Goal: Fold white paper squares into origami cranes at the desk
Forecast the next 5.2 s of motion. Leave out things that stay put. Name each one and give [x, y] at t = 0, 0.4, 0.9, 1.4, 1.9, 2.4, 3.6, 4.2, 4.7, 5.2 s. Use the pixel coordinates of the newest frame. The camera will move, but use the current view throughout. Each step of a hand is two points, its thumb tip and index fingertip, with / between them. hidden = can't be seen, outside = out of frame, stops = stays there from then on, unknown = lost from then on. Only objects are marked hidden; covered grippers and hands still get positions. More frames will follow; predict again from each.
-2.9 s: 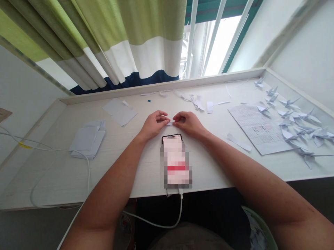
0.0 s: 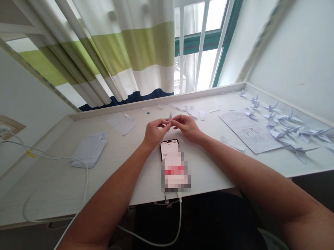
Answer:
left hand: [173, 123]/[171, 125] [171, 121]/[172, 122] [172, 120]/[168, 117] [172, 120]/[168, 119] [172, 120]/[170, 119] [172, 120]/[168, 120] [174, 119]/[170, 122] [176, 120]/[172, 125] [177, 123]/[171, 127] [177, 123]/[175, 126]
right hand: [170, 121]/[171, 123] [170, 119]/[172, 121] [170, 120]/[171, 120] [171, 119]/[172, 121] [171, 119]/[171, 121] [171, 119]/[173, 120] [170, 120]/[173, 121] [171, 119]/[174, 121] [173, 119]/[170, 113] [175, 118]/[172, 113]

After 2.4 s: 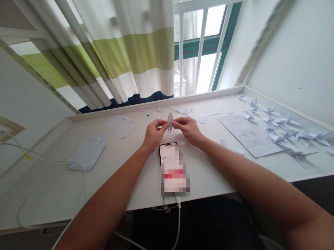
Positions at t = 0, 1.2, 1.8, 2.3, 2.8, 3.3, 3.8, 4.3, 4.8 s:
left hand: [171, 123]/[167, 123] [173, 122]/[169, 124] [175, 123]/[171, 127] [176, 126]/[170, 130] [176, 126]/[174, 129] [173, 123]/[170, 127] [171, 121]/[169, 123] [173, 123]/[170, 125] [173, 123]/[173, 125]
right hand: [170, 122]/[173, 123] [169, 123]/[172, 123] [170, 122]/[173, 124] [172, 122]/[170, 116] [174, 121]/[171, 116] [170, 124]/[168, 128] [171, 121]/[169, 119] [168, 124]/[169, 125] [169, 124]/[173, 124]

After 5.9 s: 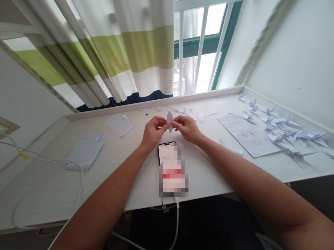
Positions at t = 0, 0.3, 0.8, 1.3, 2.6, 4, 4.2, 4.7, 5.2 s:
right hand: [168, 122]/[172, 124] [168, 123]/[171, 122] [168, 122]/[168, 120] [168, 123]/[169, 124] [168, 121]/[170, 123] [170, 120]/[173, 120] [170, 120]/[173, 117] [170, 121]/[173, 118] [169, 122]/[172, 120]

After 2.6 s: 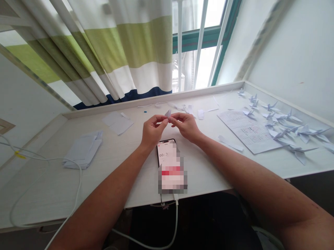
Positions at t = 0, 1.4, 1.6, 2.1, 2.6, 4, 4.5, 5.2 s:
left hand: [170, 118]/[167, 119] [168, 118]/[161, 117] [169, 117]/[165, 116] [172, 120]/[167, 119] [171, 119]/[166, 121] [173, 121]/[169, 126] [169, 118]/[166, 122] [172, 118]/[170, 121]
right hand: [167, 118]/[168, 120] [168, 117]/[172, 117] [169, 117]/[172, 114] [168, 118]/[171, 115] [167, 119]/[171, 116] [171, 117]/[166, 116] [164, 123]/[162, 120] [167, 117]/[168, 121]

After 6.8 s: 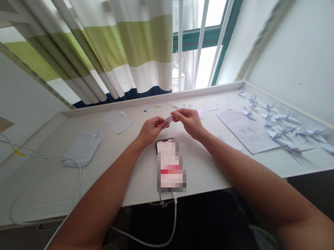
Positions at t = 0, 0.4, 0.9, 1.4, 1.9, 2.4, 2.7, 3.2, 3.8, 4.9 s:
left hand: [170, 123]/[167, 125] [172, 126]/[170, 126] [172, 128]/[170, 118] [173, 124]/[171, 123] [168, 117]/[163, 116] [169, 117]/[165, 117] [169, 117]/[165, 118] [165, 116]/[165, 116] [165, 116]/[163, 115] [166, 119]/[165, 118]
right hand: [171, 111]/[171, 116] [170, 117]/[171, 120] [170, 115]/[173, 121] [166, 119]/[171, 126] [166, 119]/[166, 118] [166, 117]/[170, 121] [166, 119]/[168, 121] [169, 121]/[171, 125] [169, 122]/[171, 126] [168, 120]/[170, 122]

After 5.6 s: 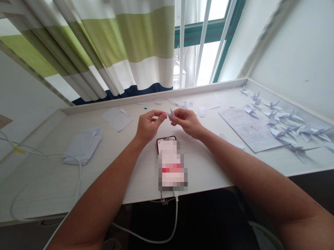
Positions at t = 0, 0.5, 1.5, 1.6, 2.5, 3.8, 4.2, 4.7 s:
left hand: [167, 113]/[166, 115] [166, 115]/[165, 116] [167, 113]/[166, 117] [169, 115]/[167, 117] [167, 115]/[166, 118] [172, 121]/[168, 123] [171, 120]/[169, 122] [169, 118]/[168, 118]
right hand: [169, 117]/[170, 118] [168, 117]/[170, 119] [169, 117]/[170, 120] [169, 117]/[169, 120] [168, 118]/[170, 122] [170, 113]/[170, 117] [172, 110]/[170, 115] [170, 114]/[171, 117]

